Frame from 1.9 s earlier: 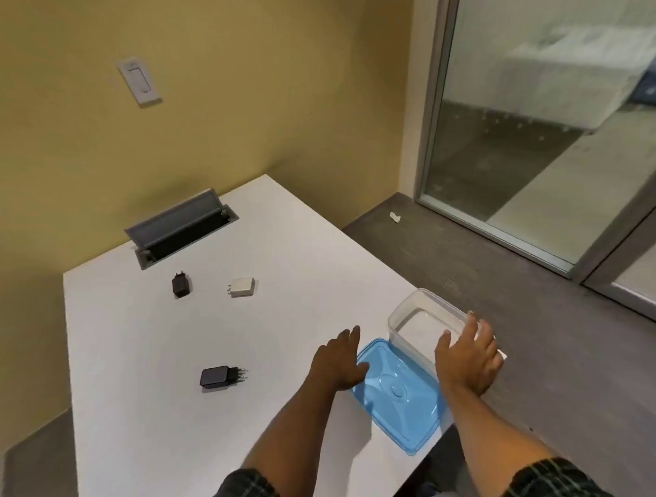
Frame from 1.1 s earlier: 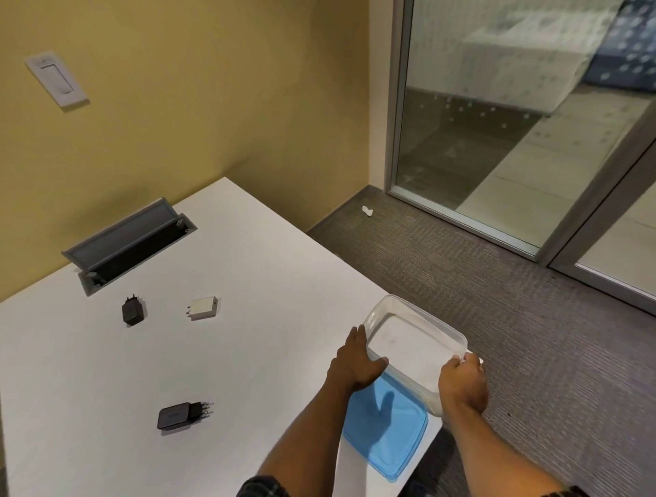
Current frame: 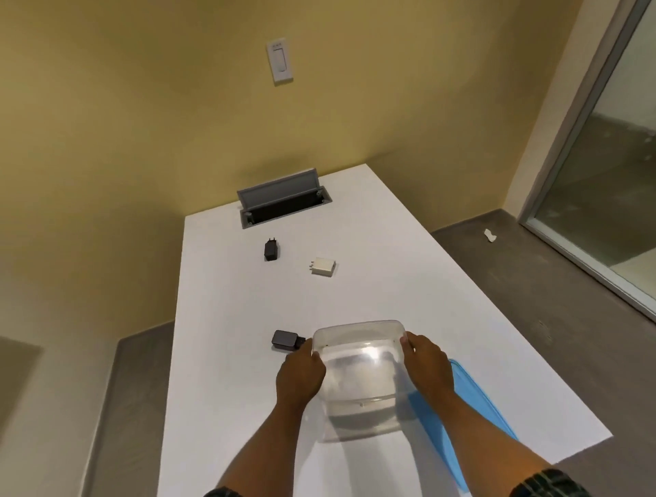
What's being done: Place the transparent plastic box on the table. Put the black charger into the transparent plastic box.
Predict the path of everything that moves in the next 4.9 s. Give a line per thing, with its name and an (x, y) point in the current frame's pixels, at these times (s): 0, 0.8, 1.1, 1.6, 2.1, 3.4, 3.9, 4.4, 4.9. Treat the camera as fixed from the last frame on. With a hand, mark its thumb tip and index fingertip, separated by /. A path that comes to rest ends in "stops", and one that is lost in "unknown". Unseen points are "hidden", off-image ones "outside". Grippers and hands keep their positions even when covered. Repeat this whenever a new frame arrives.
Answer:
transparent plastic box: (362, 371) (326, 421) (331, 423) (330, 425) (337, 427) stops
large black and gray charger: (288, 340) (288, 340) (288, 340) (288, 340) (291, 341) (286, 337) (298, 374) (323, 407) hidden
left hand: (309, 355)/(315, 351) (265, 425)/(274, 420) (267, 422)/(277, 415) (267, 393)/(263, 390) (276, 354)/(279, 333) (286, 342)/(279, 331) (299, 386)/(290, 375) (317, 421)/(314, 411) (319, 434)/(315, 418)
right hand: (405, 339)/(403, 352) (360, 378)/(367, 392) (364, 382)/(364, 383) (356, 359)/(364, 366) (334, 342)/(341, 350) (340, 368)/(345, 353) (366, 380)/(363, 365) (366, 376)/(361, 370) (370, 381)/(360, 374)

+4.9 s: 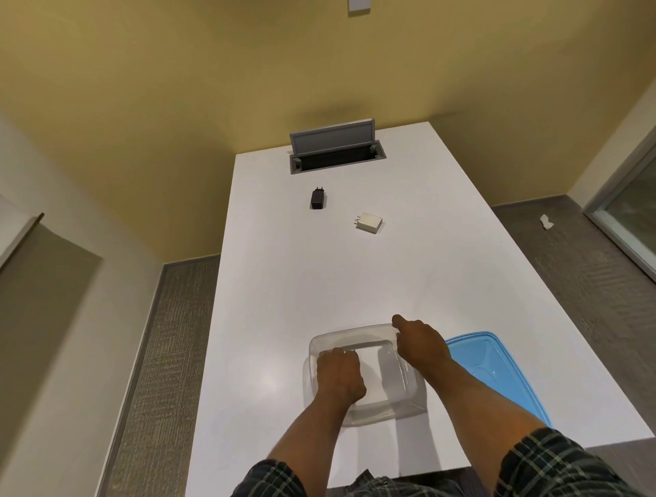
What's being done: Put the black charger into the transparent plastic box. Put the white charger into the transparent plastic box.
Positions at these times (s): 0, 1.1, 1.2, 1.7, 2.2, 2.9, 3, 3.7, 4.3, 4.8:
white charger: (369, 222) (369, 222) (369, 222) (369, 222) (369, 222) (369, 222) (369, 222) (368, 231) (367, 238) (369, 263)
left hand: (351, 374)/(348, 359) (329, 379)/(328, 364) (333, 383)/(330, 366) (345, 340)/(338, 343) (328, 303)/(319, 285) (330, 275)/(317, 253) (333, 279)/(320, 259) (330, 267)/(317, 249) (327, 273)/(319, 257) (322, 299)/(321, 285)
right hand: (407, 336)/(398, 328) (403, 331)/(396, 321) (404, 333)/(397, 324) (405, 337)/(400, 326) (385, 306)/(392, 295) (372, 269)/(373, 242) (370, 272)/(371, 241) (357, 250)/(356, 211) (368, 252)/(363, 245) (371, 277)/(360, 263)

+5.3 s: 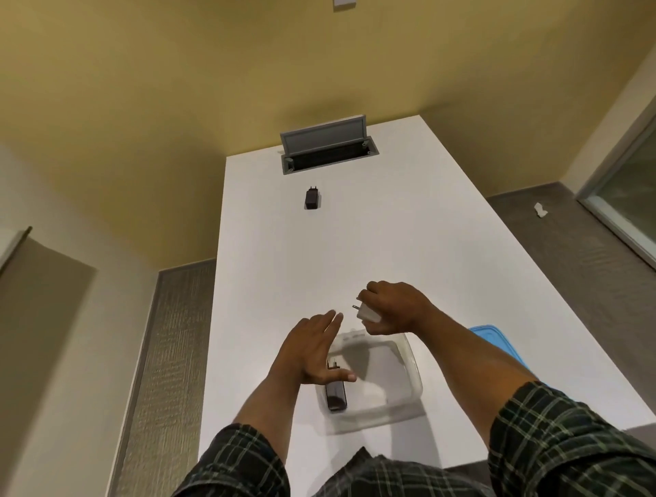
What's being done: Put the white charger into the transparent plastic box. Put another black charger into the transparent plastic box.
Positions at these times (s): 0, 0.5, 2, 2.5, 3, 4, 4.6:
white charger: (369, 313) (374, 365) (358, 377) (358, 383) stops
left hand: (356, 377)/(339, 317) (353, 420)/(344, 330) (347, 418)/(343, 329) (357, 395)/(343, 329) (342, 333)/(329, 297) (308, 264)/(298, 248) (311, 247)/(299, 235)
right hand: (372, 325)/(370, 306) (373, 376)/(377, 355) (363, 370)/(362, 370) (357, 353)/(363, 357) (350, 317)/(359, 323) (323, 239)/(326, 217) (312, 235)/(307, 190)

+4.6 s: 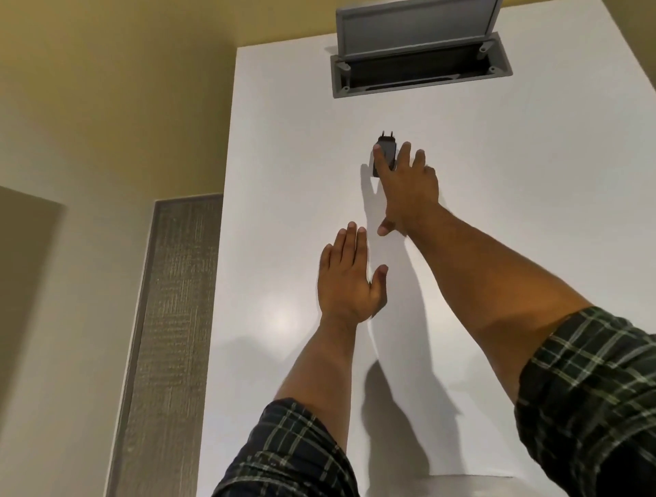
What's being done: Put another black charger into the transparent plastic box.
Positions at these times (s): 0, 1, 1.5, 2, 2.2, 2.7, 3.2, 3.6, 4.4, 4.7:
small black charger: (384, 155) (381, 169) (409, 232) (477, 351) (478, 427) outside outside outside outside outside
left hand: (381, 264)/(359, 231) (380, 252)/(357, 221) (380, 301)/(365, 268) (414, 432)/(393, 375) outside/(429, 434) outside outside outside outside outside
right hand: (381, 234)/(384, 147) (386, 219)/(385, 182) (412, 252)/(406, 238) (481, 387)/(466, 350) (489, 452)/(498, 428) outside outside outside outside outside

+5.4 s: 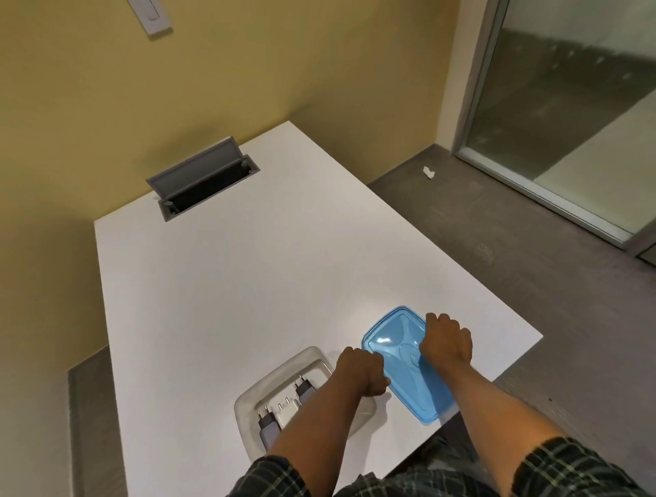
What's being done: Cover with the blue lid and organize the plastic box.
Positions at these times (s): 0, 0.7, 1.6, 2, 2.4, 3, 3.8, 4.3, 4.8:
transparent plastic box: (297, 405) (297, 405) (297, 405) (297, 405) (297, 405) (297, 405) (311, 421) stops
blue plastic lid: (410, 364) (375, 311) (292, 329) (296, 369) (302, 387) (303, 391) (305, 393) stops
left hand: (385, 376)/(372, 364) (344, 284)/(341, 300) (233, 353)/(239, 335) (229, 396)/(235, 398) (237, 414)/(237, 423) (243, 410)/(240, 389) (272, 482)/(236, 389) stops
right hand: (429, 339)/(431, 325) (405, 289)/(398, 274) (325, 308)/(327, 297) (315, 347)/(318, 341) (317, 361)/(320, 350) (328, 428)/(307, 348) (344, 442)/(307, 364) (342, 438)/(311, 348) (346, 431)/(311, 347)

